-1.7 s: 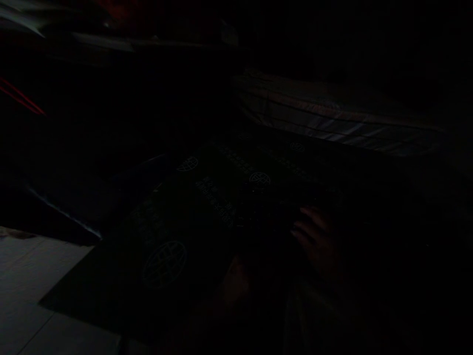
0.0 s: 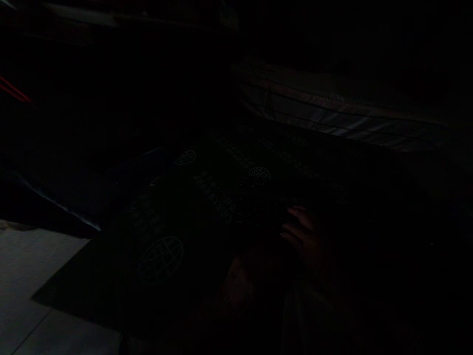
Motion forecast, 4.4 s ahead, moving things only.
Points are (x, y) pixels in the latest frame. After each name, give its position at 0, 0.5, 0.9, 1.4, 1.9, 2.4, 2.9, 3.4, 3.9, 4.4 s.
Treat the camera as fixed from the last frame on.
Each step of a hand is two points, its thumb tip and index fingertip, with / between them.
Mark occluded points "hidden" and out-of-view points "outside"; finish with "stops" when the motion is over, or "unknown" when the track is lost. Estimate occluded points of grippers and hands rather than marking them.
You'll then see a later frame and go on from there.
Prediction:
left hand: (283, 276)/(285, 264) (283, 277)/(285, 264) (285, 280)/(283, 269) (283, 275)/(283, 263) (280, 264)/(284, 249) (283, 261)/(287, 243) (282, 259)/(287, 242) stops

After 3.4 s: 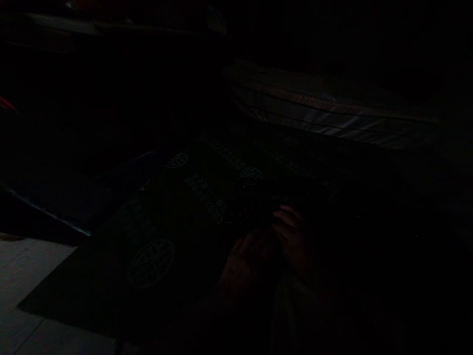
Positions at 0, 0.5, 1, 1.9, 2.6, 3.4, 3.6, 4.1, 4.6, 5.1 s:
black garment: (264, 223) (264, 222) (265, 224) (264, 225) (265, 225) (266, 225) (267, 225) (266, 226) (270, 226) (273, 228)
left hand: (270, 256)/(277, 241) (272, 255)/(277, 241) (270, 256)/(276, 242) (268, 261)/(271, 250) (268, 263)/(270, 258) (268, 262)/(271, 256) (268, 262)/(271, 257) (268, 261)/(270, 257) (270, 262)/(270, 254) (273, 266)/(273, 255)
right hand: (280, 230)/(270, 232) (280, 231)/(268, 232) (279, 231)/(269, 227) (278, 236)/(270, 232) (279, 233)/(275, 228) (284, 231)/(279, 226) (280, 234)/(275, 230) (281, 232)/(277, 226) (299, 223)/(292, 216) (312, 216)/(309, 210)

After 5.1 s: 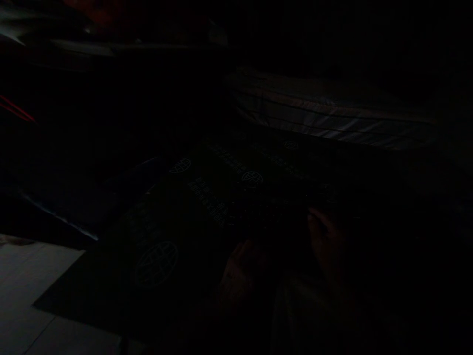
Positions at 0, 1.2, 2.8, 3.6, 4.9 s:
left hand: (273, 267)/(273, 256) (274, 273)/(276, 255) (262, 259)/(262, 254) (264, 257)/(265, 248) (258, 257)/(262, 241)

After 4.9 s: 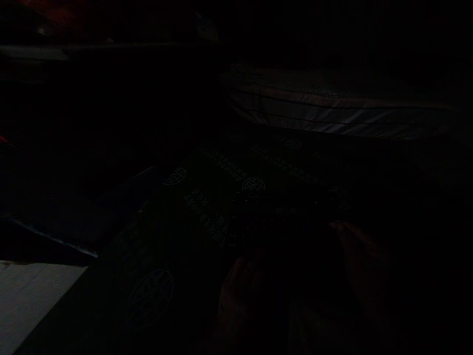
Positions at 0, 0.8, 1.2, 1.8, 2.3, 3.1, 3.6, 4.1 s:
left hand: (267, 282)/(270, 263) (268, 282)/(271, 264) (275, 281)/(272, 260) stops
right hand: (339, 228)/(336, 227) (342, 224)/(338, 225) (343, 222)/(339, 225) (348, 222)/(339, 225) (353, 221)/(339, 225) (363, 218)/(340, 222) (379, 218)/(346, 222) (381, 218)/(347, 225)

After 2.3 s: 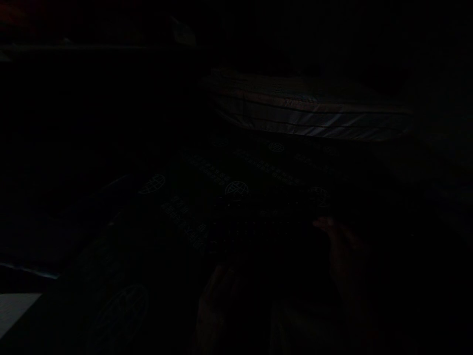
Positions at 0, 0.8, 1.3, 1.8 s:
right hand: (329, 220)/(318, 226) (337, 217)/(320, 222) (350, 216)/(324, 222) (352, 216)/(325, 225)

